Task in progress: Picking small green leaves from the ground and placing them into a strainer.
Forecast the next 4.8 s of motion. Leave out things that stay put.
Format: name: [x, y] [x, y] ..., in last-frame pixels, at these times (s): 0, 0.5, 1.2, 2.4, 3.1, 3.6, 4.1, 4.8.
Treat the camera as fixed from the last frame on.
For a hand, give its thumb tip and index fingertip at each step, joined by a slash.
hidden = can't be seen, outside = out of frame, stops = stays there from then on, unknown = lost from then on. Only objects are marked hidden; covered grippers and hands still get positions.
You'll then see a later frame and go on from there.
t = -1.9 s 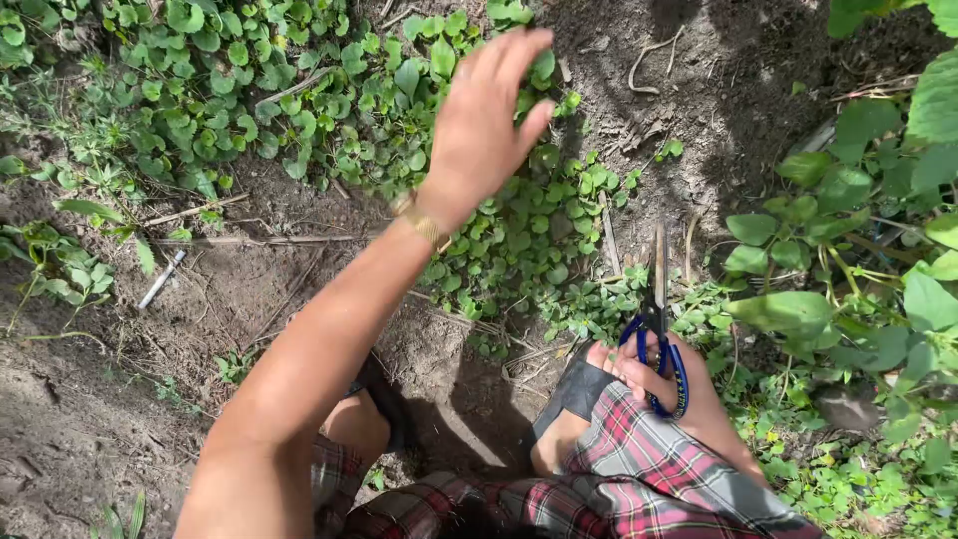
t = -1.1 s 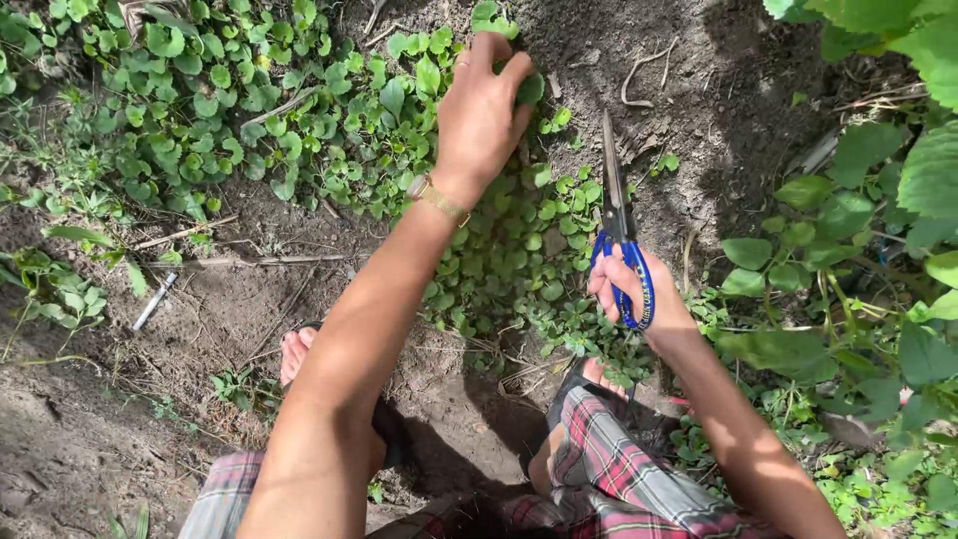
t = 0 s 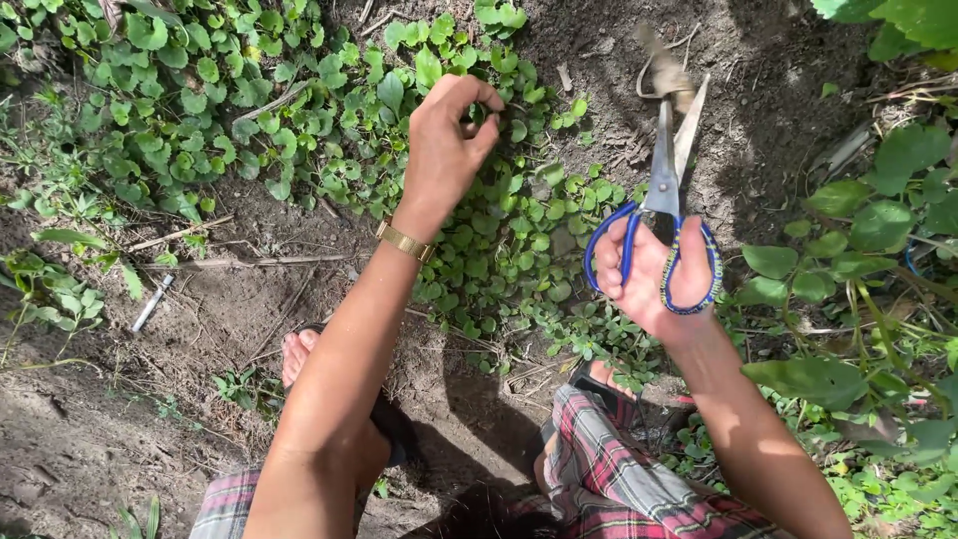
blue-handled scissors: [662, 207] [562, 223] [560, 199] [574, 279] [544, 246] [513, 225] [622, 291] [746, 167]
dry brown leaf scrap: [668, 75] [754, 23] stops
small bunch of green leaves: [476, 114] [479, 114] [466, 111] hidden [494, 191] [485, 198] [531, 230] [746, 374]
left hand: [493, 119]/[492, 108] [491, 115]/[485, 101] [479, 116]/[478, 98] [487, 194]/[497, 165] [465, 167]/[471, 157] [458, 160]/[460, 147] outside [500, 60]/[526, 46]
right hand: [704, 216]/[618, 240] [587, 220]/[543, 270] [585, 201]/[561, 255] [605, 284]/[562, 325] [555, 244]/[538, 294] [532, 222]/[511, 273] [654, 298]/[591, 325] [686, 196]/[705, 163]

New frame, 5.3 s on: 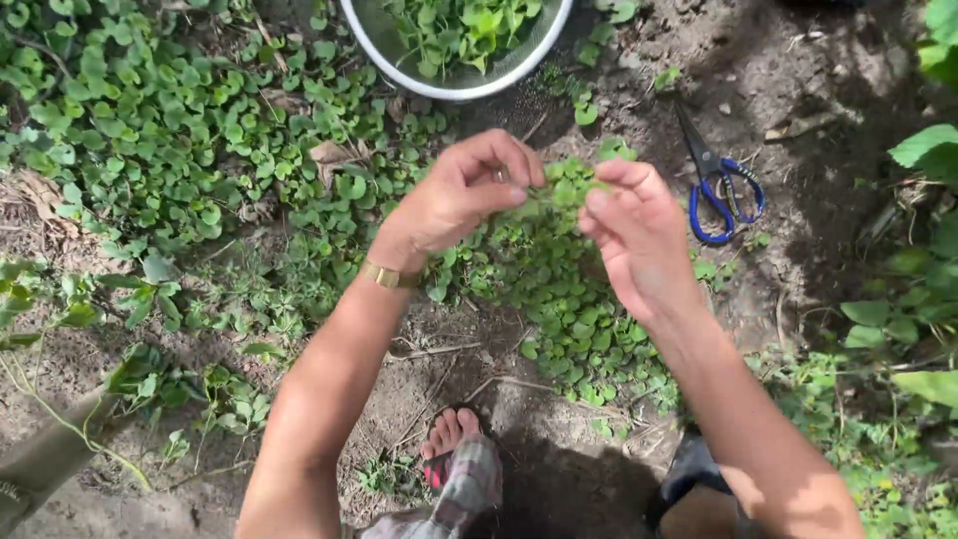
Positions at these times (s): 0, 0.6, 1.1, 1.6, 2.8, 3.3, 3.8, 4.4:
small bunch of green leaves: [569, 183] [320, 11] hidden hidden hidden hidden hidden hidden
small green leaf sprigs: hidden hidden hidden hidden [591, 218] [579, 249] [609, 227] [591, 272]
left hand: [522, 195]/[517, 181] outside unknown
right hand: [595, 198]/[600, 176] [681, 165]/[679, 137] [668, 249]/[661, 235] [596, 275]/[595, 267] [593, 221]/[590, 217] [555, 262]/[574, 231] [600, 227]/[601, 229] [572, 275]/[570, 275]

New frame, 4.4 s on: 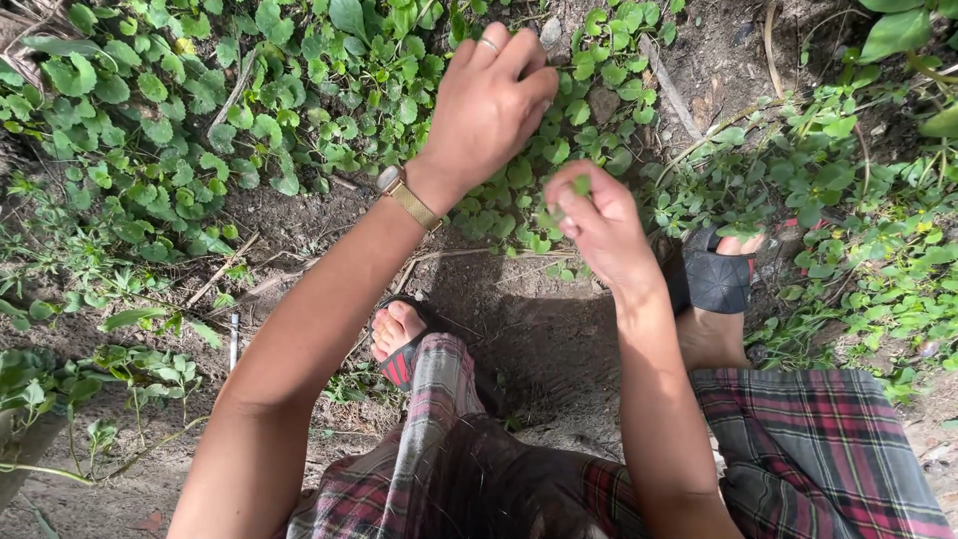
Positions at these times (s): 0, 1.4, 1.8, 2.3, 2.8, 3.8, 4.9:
small green leaf sprigs: [575, 192] [576, 254] [590, 160] [604, 156] [591, 130] hidden hidden
left hand: [542, 99]/[542, 93] [498, 185]/[509, 152] [537, 144]/[554, 103] [527, 140]/[526, 134] [522, 140]/[524, 132] [427, 196]/[417, 173] [447, 210]/[446, 179]
right hand: [552, 197]/[549, 196] [565, 234]/[561, 228] [569, 148]/[585, 137] [576, 149]/[592, 126] [570, 116]/[578, 113] outside [492, 180]/[497, 166]

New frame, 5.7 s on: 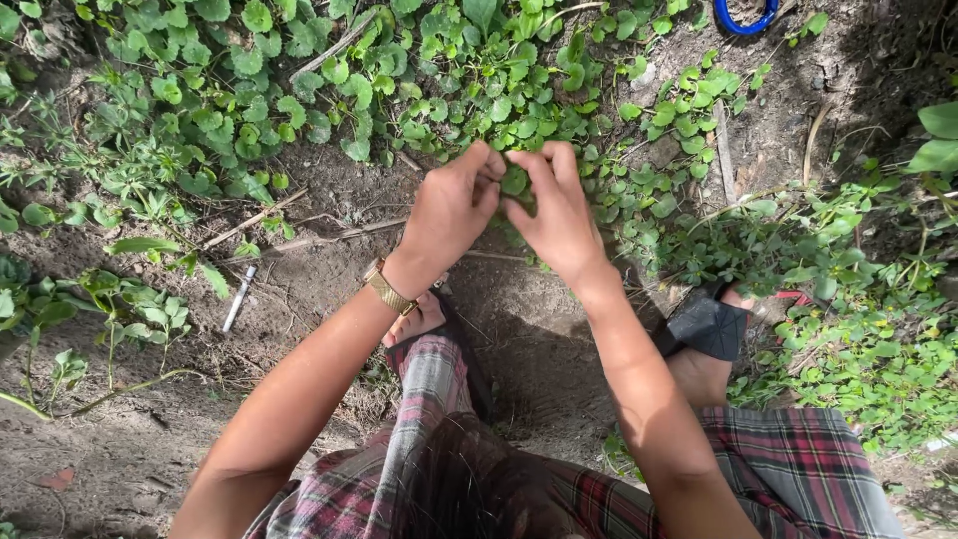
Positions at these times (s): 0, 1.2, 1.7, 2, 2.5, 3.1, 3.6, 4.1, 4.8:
small green leaf sprigs: hidden hidden hidden [573, 209] [560, 155] [563, 149] [544, 137] [524, 125] hidden
left hand: [492, 184]/[492, 168] [485, 180]/[480, 168] [477, 177]/[475, 159] [482, 169]/[484, 150] [507, 176]/[513, 144] [494, 218]/[505, 202] [519, 365]/[535, 352] [525, 363]/[539, 354] [448, 114]/[432, 53]
right hand: [507, 206]/[514, 157] [522, 194]/[521, 161] [507, 188]/[512, 177] [571, 202]/[566, 196] [544, 155]/[559, 136] [547, 144]/[549, 138] [544, 148]/[539, 127] [507, 127]/[509, 127] [514, 40]/[505, 13]

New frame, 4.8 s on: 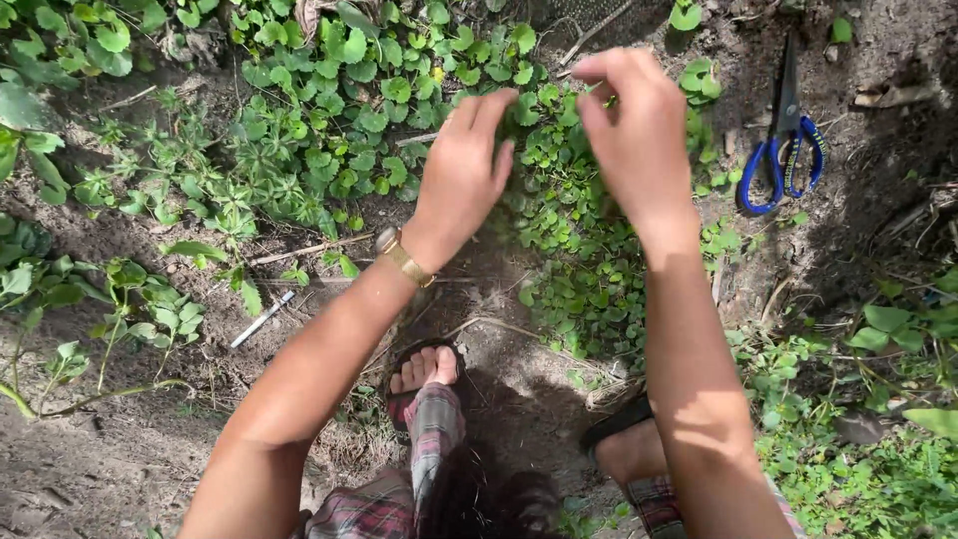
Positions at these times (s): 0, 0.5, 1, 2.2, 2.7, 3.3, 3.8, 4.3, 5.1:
left hand: [505, 144]/[510, 90] [552, 113]/[558, 78] [519, 127]/[551, 73] [516, 235]/[535, 204] [527, 271]/[544, 247] [460, 169]/[442, 134] [395, 153]/[388, 131] [432, 195]/[415, 172] [401, 173]/[394, 162]
right hand: [581, 94]/[581, 71] [561, 110]/[577, 93] [598, 154]/[599, 149] [624, 164]/[628, 156] outside [469, 147]/[477, 123] [476, 177]/[472, 172] [434, 165]/[426, 133] [430, 175]/[430, 164]

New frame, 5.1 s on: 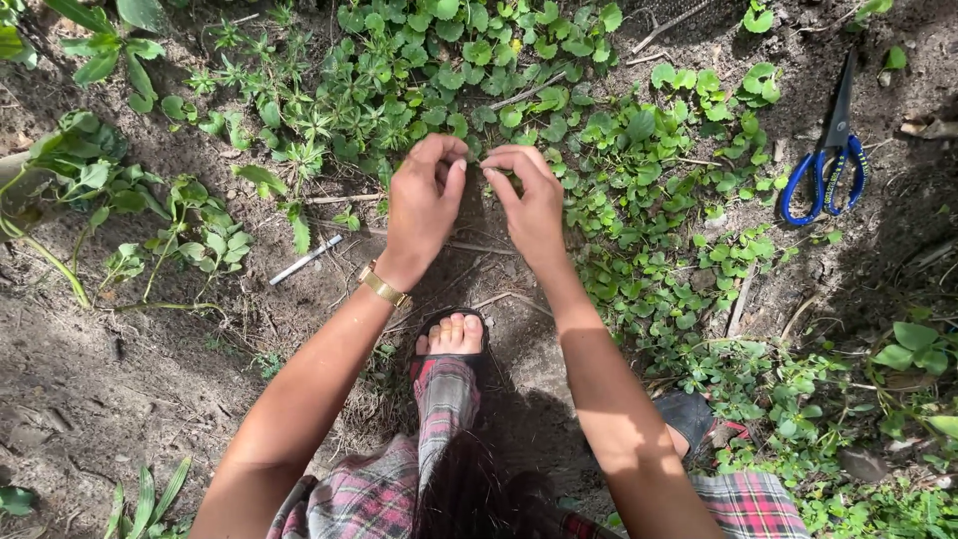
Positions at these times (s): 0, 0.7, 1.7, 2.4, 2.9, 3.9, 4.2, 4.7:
small green leaf sprigs: hidden hidden hidden [530, 149] [556, 256] [743, 307] [741, 301] [706, 352]
left hand: [462, 160]/[458, 148] [469, 160]/[467, 148] [519, 155]/[524, 126] [518, 142]/[513, 132] [539, 149]/[547, 123] [762, 279]/[796, 279] [762, 267]/[764, 264] [638, 353]/[638, 351]
right hand: [488, 168]/[491, 156] [491, 147]/[495, 135] unknown

